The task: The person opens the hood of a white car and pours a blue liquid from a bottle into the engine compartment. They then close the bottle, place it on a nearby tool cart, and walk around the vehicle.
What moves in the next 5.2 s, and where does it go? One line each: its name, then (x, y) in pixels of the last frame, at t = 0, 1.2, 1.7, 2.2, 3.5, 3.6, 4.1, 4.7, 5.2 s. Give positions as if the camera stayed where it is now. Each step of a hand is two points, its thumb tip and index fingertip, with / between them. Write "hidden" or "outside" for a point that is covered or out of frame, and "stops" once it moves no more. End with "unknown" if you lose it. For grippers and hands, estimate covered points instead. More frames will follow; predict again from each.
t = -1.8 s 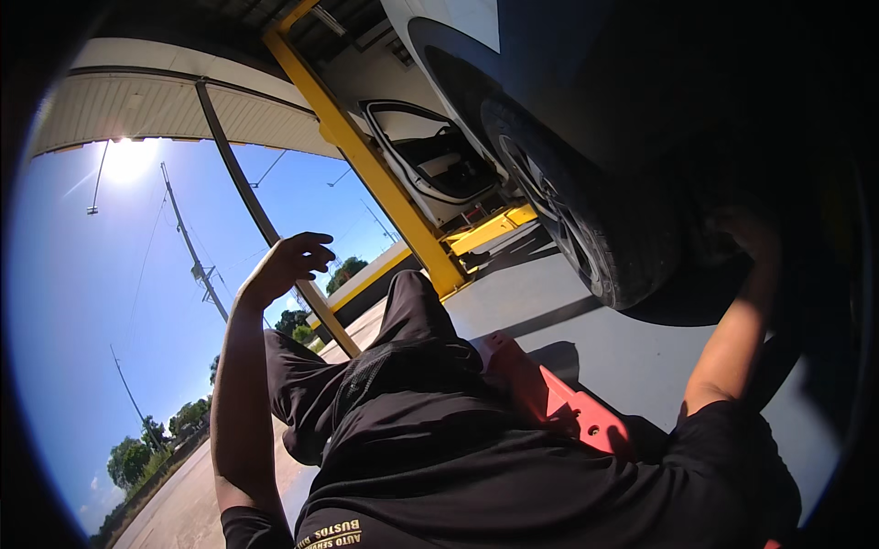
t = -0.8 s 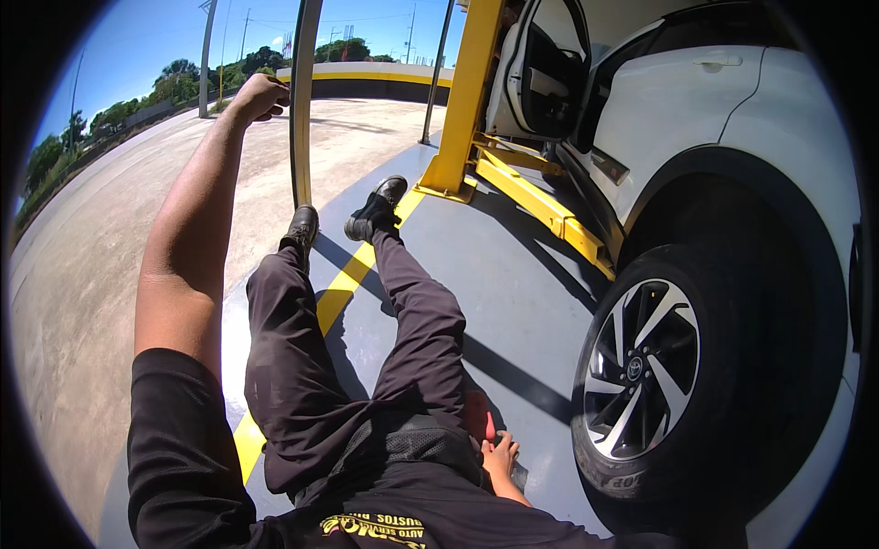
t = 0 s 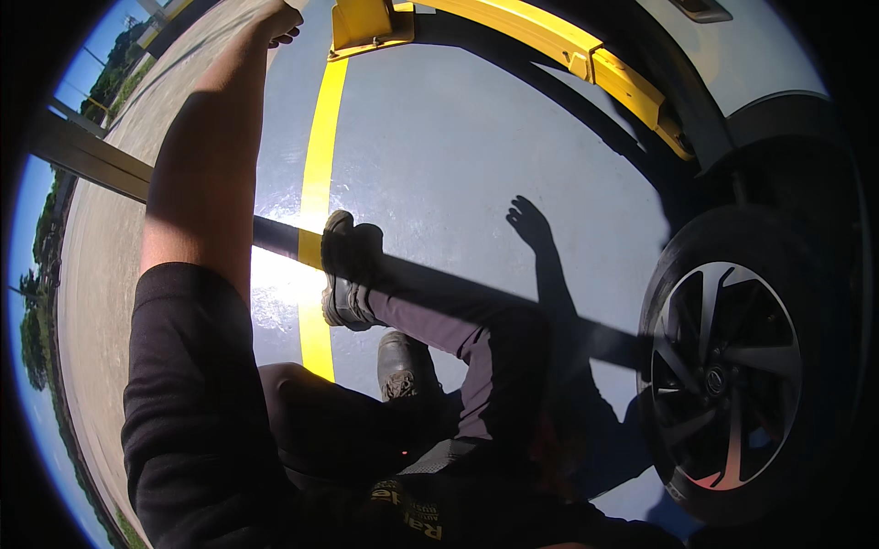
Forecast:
left hand: (295, 24)/(292, 29) outside (148, 64)/(156, 69) (165, 13)/(170, 15) outside outside outside outside outside
right hand: (563, 432)/(576, 426) (631, 225)/(636, 261) (510, 75)/(525, 110) outside outside outside outside outside unknown

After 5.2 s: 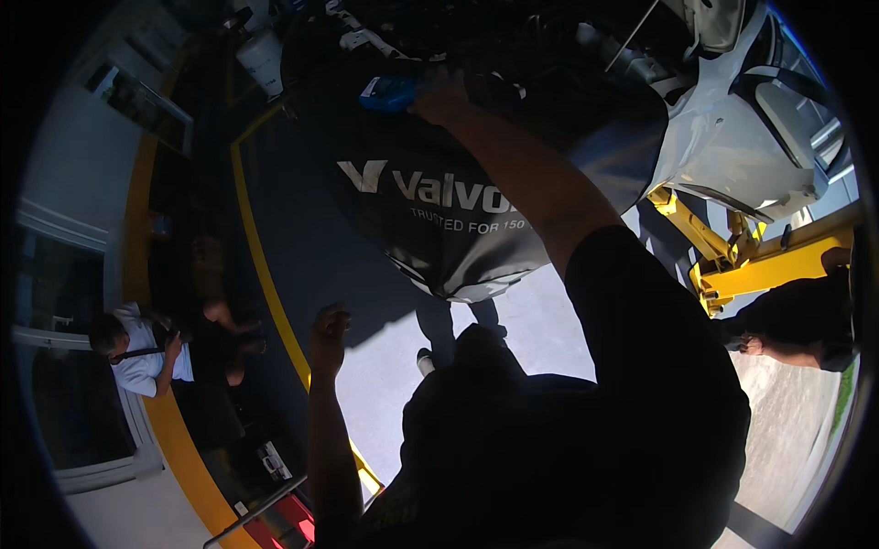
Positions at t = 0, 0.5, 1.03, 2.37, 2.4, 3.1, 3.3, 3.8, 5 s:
blue plastic fluid bottle: (390, 93) (383, 87) (349, 97) (495, 172) (497, 167) (510, 140) (508, 125) (502, 116) (526, 131)
blue bottle cap: hidden hidden hidden (517, 144) (520, 139) (543, 113) (533, 100) (528, 77) (538, 98)
left hand: (342, 317)/(343, 307) (403, 102)/(383, 73) (355, 114)/(378, 70) (474, 222)/(502, 162) (483, 215)/(499, 151) (488, 181)/(514, 138) (491, 166)/(519, 125) (505, 136)/(507, 101) (538, 170)/(534, 123)
right hand: (411, 108)/(424, 89) (378, 70)/(401, 61) (346, 53)/(378, 57) (517, 164)/(496, 140) (515, 150)/(500, 128) (554, 126)/(526, 105) (537, 114)/(511, 84) (536, 88)/(507, 59) (554, 119)/(553, 108)

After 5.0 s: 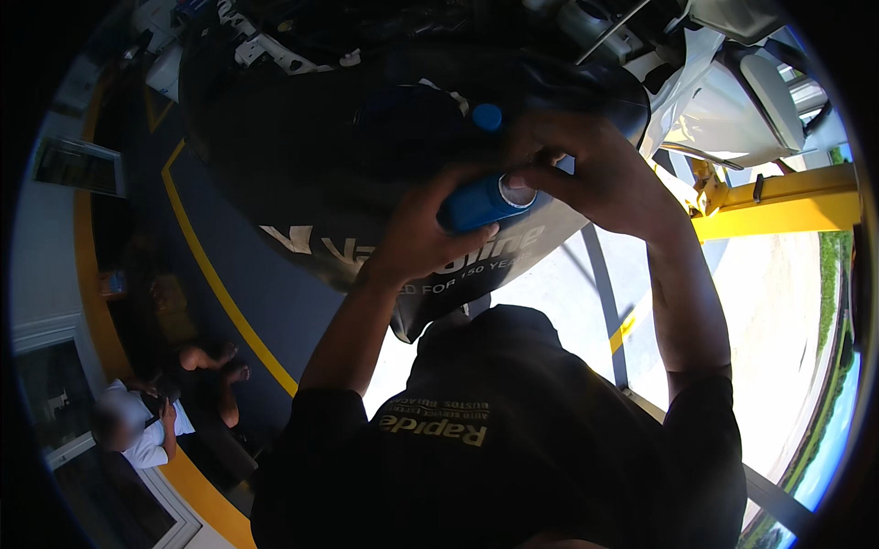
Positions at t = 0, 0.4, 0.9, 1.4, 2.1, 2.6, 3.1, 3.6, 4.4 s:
blue plastic fluid bottle: (479, 206) (488, 199) (508, 219) (520, 203) (563, 147) (539, 69) (502, 41) outside (500, 1)
left hand: (496, 235)/(486, 166) (507, 227)/(503, 157) (516, 238)/(539, 175) (525, 228)/(515, 157) (559, 174)/(551, 91) (536, 65)/(544, 14) (522, 66)/outside (498, 11)/outside (510, 3)/outside
right hand: (518, 184)/(516, 166) (534, 177)/(540, 164) (549, 214)/(561, 203) (545, 218)/(558, 166) (572, 185)/(606, 118) (530, 102)/(560, 42) (504, 69)/(525, 23) (488, 28)/outside (576, 108)/(574, 86)

